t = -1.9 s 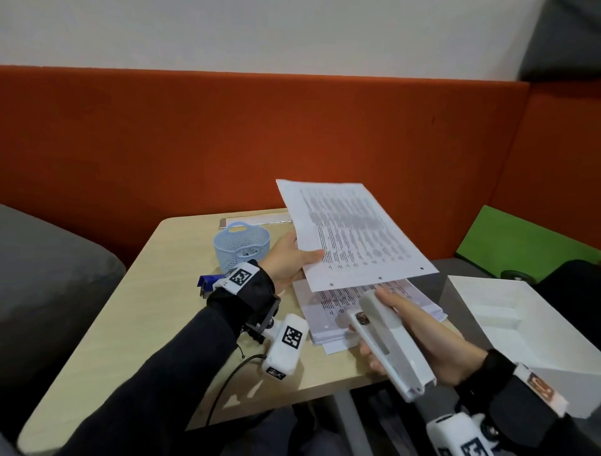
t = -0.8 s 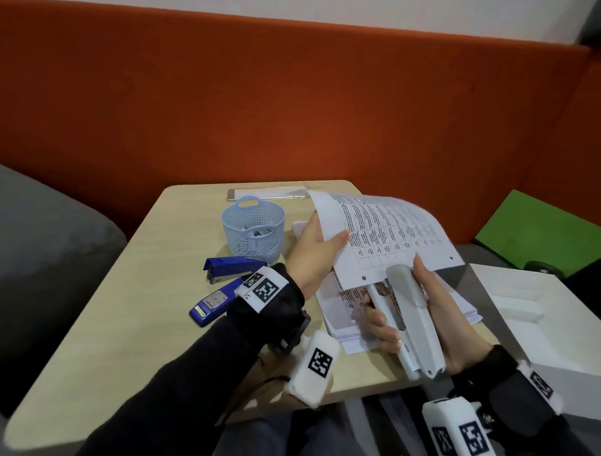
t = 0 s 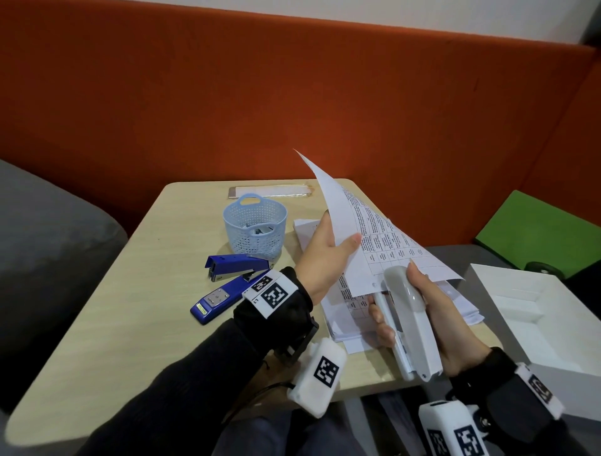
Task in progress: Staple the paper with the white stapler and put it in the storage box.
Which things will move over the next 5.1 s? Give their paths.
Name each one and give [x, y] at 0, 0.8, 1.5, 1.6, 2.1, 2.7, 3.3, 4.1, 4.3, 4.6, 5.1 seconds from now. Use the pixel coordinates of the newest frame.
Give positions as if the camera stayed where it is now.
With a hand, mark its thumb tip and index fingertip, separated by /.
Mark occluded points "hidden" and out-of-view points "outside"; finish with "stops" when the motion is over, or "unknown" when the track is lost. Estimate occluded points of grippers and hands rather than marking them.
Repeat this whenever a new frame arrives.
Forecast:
printed paper sheets: [374, 237] [373, 237] [369, 239] [369, 240] [372, 239] [360, 237] [361, 237] [354, 233] [348, 228] [341, 217] [337, 214]
white stapler: [409, 322] [412, 321] [408, 324] [407, 324] [406, 325] [411, 321] [408, 324] [408, 322] [404, 327] [412, 318] [410, 302]
left hand: [355, 234]/[347, 209] [348, 236]/[345, 211] [348, 240]/[344, 211] [348, 240]/[344, 211] [348, 239]/[344, 211] [342, 237]/[339, 210] [341, 238]/[339, 209] [334, 233]/[328, 205] [330, 225]/[324, 199] [318, 211]/[312, 190] [311, 209]/[307, 191]
right hand: [409, 264]/[368, 302] [408, 259]/[367, 296] [405, 259]/[366, 295] [403, 259]/[367, 298] [402, 261]/[374, 303] [414, 256]/[367, 286] [404, 259]/[375, 303] [415, 255]/[369, 286] [412, 260]/[364, 292] [399, 252]/[370, 286] [371, 253]/[409, 277]

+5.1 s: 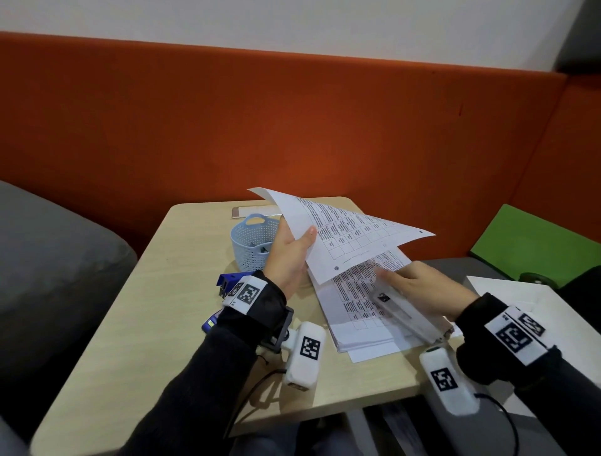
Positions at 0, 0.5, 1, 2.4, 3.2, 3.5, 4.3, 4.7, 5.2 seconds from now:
printed paper sheets: [338, 232] [343, 236] [348, 242] [345, 243] [339, 247] [340, 247] [349, 239] [361, 209] [367, 202]
left hand: [314, 228]/[310, 211] [319, 230]/[316, 213] [325, 222]/[347, 236] [319, 230]/[350, 245] [316, 233]/[341, 243] [314, 230]/[333, 233] [332, 221]/[350, 235] [308, 204]/[312, 197] [325, 215]/[313, 197]
right hand: [371, 267]/[408, 289] [382, 279]/[380, 251] [369, 243]/[370, 243] [356, 242]/[355, 242] [346, 268]/[345, 266] [363, 272]/[355, 252] [344, 288]/[349, 189] [364, 233]/[376, 214] [382, 190]/[381, 178]

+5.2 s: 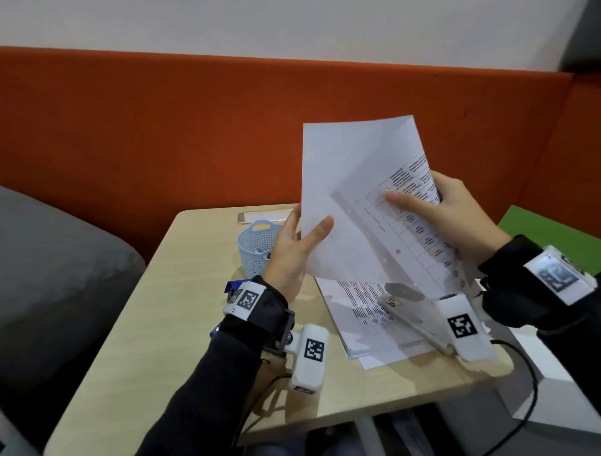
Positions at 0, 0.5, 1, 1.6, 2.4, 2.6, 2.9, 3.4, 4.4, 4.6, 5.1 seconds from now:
printed paper sheets: [374, 207] [374, 226] [364, 225] [340, 239] [327, 215] [320, 218] [286, 224] [131, 265] outside outside outside
left hand: [331, 220]/[319, 202] [351, 265]/[360, 253] [356, 257]/[369, 250] [350, 234]/[362, 232] [317, 220]/[320, 211] [309, 208]/[306, 202] [259, 193]/[261, 191] [125, 228]/[144, 219] outside outside outside
right hand: [389, 195]/[387, 183] [395, 189]/[400, 199] [368, 190]/[377, 188] [334, 212]/[339, 180] [336, 246]/[338, 224] [343, 255]/[343, 234] [323, 247]/[325, 234] [190, 294]/[199, 257] outside outside outside

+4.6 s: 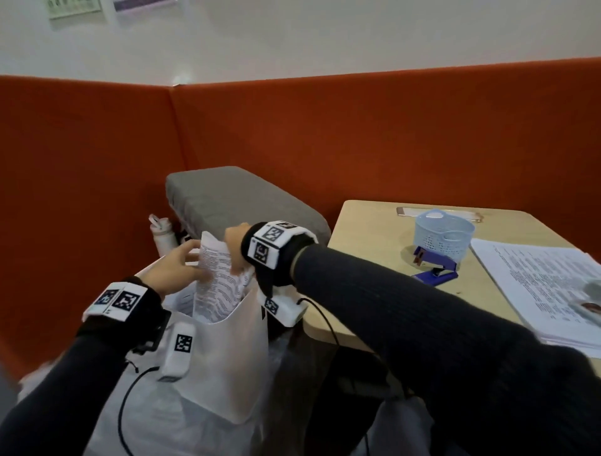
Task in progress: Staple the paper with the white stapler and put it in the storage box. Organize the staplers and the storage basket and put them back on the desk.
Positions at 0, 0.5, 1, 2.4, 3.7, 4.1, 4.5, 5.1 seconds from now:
printed paper sheets: [221, 280] [212, 280] [218, 301] [218, 301] [218, 301] hidden hidden hidden
white stapler: [590, 301] [590, 301] [590, 301] outside [482, 295] [490, 297] [483, 297] [455, 278]
blue stapler: [435, 267] [435, 267] [435, 267] [433, 280] [441, 291] [447, 290] [443, 291] [423, 272]
light blue plastic basket: [443, 237] [443, 237] [443, 237] [443, 237] [443, 237] [443, 237] [435, 237] [387, 236]
left hand: [208, 278]/[213, 249] [197, 288]/[190, 268] [197, 309]/[201, 304] [438, 265]/[437, 256] [455, 280]/[446, 269] [451, 227]/[445, 217] [435, 234]/[416, 231] [389, 235]/[369, 233]
right hand: [234, 284]/[240, 259] [234, 271]/[235, 262] [237, 274]/[233, 276] outside [476, 303]/[478, 296] [448, 286]/[449, 250] [447, 270]/[443, 256] [426, 273]/[426, 241]

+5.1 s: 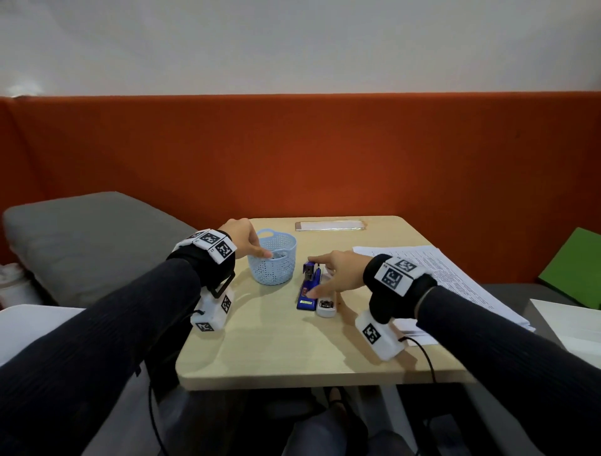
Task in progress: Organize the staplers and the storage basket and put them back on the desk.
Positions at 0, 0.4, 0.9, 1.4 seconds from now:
white stapler: [327, 293] [325, 287] [314, 280] [311, 270]
blue stapler: [309, 288] [306, 286] [296, 282] [295, 272]
right hand: [306, 291]/[309, 257] [314, 291]/[307, 260] [290, 262]/[296, 259] [290, 253]/[297, 242]

